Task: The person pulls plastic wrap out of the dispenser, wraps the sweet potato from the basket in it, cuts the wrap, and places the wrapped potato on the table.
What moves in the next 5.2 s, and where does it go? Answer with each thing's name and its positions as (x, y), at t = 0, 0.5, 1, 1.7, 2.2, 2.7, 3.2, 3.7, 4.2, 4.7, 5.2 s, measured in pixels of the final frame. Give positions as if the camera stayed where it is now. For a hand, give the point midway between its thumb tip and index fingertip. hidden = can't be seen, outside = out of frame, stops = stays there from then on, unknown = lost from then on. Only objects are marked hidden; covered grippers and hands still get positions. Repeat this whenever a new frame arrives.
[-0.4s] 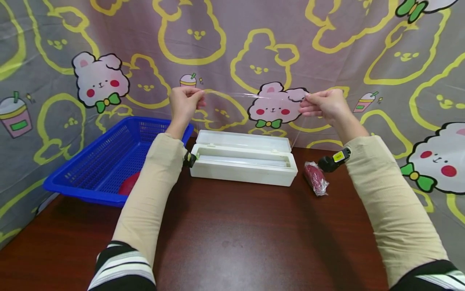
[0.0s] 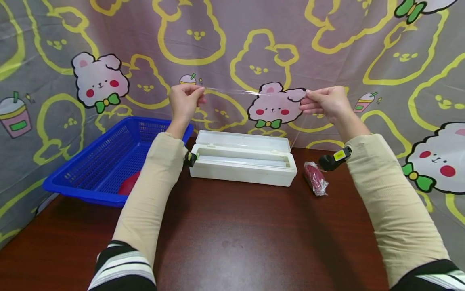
clear plastic wrap sheet: (249, 123) (250, 121) (250, 130) (248, 168) (247, 200) (244, 209) stops
left hand: (203, 87) (203, 85) (200, 103) (192, 167) (194, 203) (194, 218) (198, 225) (199, 227) (199, 229) (200, 225) (185, 190)
right hand: (305, 93) (307, 91) (311, 108) (318, 173) (304, 213) (293, 228) (289, 230) stops

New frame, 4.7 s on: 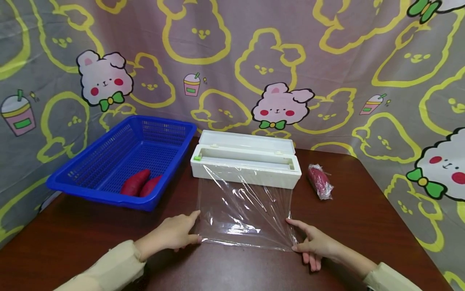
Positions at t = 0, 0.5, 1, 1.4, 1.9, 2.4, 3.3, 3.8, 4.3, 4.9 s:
red sweet potato: (135, 183) (135, 183) (135, 183) (135, 183) (135, 183) (135, 183) (135, 183) (136, 182) (137, 180) (135, 168)
left hand: (201, 226) (187, 191) (170, 173) (151, 166) (143, 169) (137, 164) (133, 180) unknown

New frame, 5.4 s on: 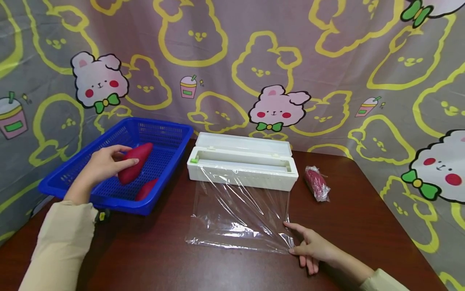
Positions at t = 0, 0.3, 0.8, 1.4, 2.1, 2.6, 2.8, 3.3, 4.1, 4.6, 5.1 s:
clear plastic wrap sheet: (240, 213) (241, 214) (241, 213) (241, 213) (244, 222) (252, 206) (252, 206) (253, 206) (244, 206) stops
red sweet potato: (135, 163) (146, 162) (170, 170) (206, 182) (239, 209) (243, 220) (244, 221) (245, 221) (246, 218) stops
left hand: (133, 155) (143, 154) (171, 164) (207, 177) (239, 206) (246, 214) (247, 216) (244, 211) (194, 242) (191, 244) (195, 237)
right hand: (286, 237) (286, 237) (286, 237) (286, 237) (286, 237) (286, 238) (286, 237) (286, 237) (292, 245) (292, 250) (292, 244)

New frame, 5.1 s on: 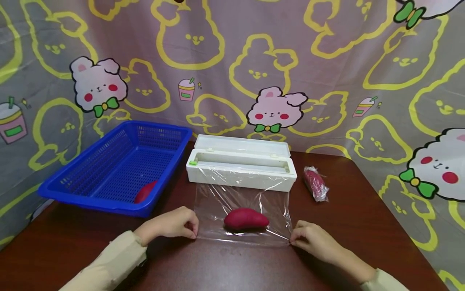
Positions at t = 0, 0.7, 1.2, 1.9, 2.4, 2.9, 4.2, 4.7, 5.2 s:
clear plastic wrap sheet: (243, 206) (243, 201) (244, 202) (241, 204) (240, 202) (242, 199) (245, 190) (245, 188) (247, 183)
red sweet potato: (246, 219) (244, 213) (245, 217) (238, 218) (241, 216) (246, 209) (248, 195) (249, 193) (250, 185)
left hand: (194, 238) (196, 219) (194, 210) (196, 207) (193, 207) (194, 199) (209, 197) (211, 194) (212, 188)
right hand: (291, 244) (294, 228) (297, 226) (277, 253) (284, 233) (290, 215) (280, 204) (278, 200) (280, 190)

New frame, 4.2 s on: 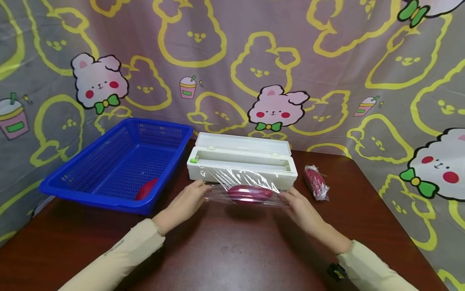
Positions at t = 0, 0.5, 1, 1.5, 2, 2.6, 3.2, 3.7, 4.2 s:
clear plastic wrap sheet: (246, 188) (247, 187) (249, 182) (248, 179) (247, 181) (248, 178) (246, 185) (246, 190) (246, 190)
red sweet potato: (249, 193) (250, 192) (252, 184) (250, 179) (248, 182) (248, 180) (246, 188) (245, 192) (246, 192)
left hand: (210, 195) (212, 193) (213, 186) (216, 172) (225, 180) (227, 181) (227, 187) (227, 191) (225, 191)
right hand: (280, 202) (279, 198) (281, 188) (277, 177) (270, 183) (268, 182) (265, 190) stops

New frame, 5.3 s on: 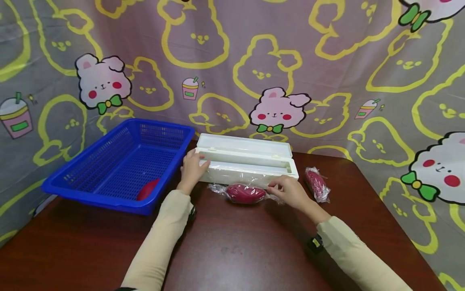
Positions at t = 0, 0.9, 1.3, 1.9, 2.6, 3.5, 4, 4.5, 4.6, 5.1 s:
green slide cutter: (195, 161) (195, 161) (195, 161) (195, 161) (195, 161) (195, 162) (200, 162) (229, 164) (238, 166) (259, 168)
right hand: (267, 190) (254, 184) (236, 171) (209, 156) (197, 157) (197, 163) (205, 164) (231, 166) (238, 166) (262, 169)

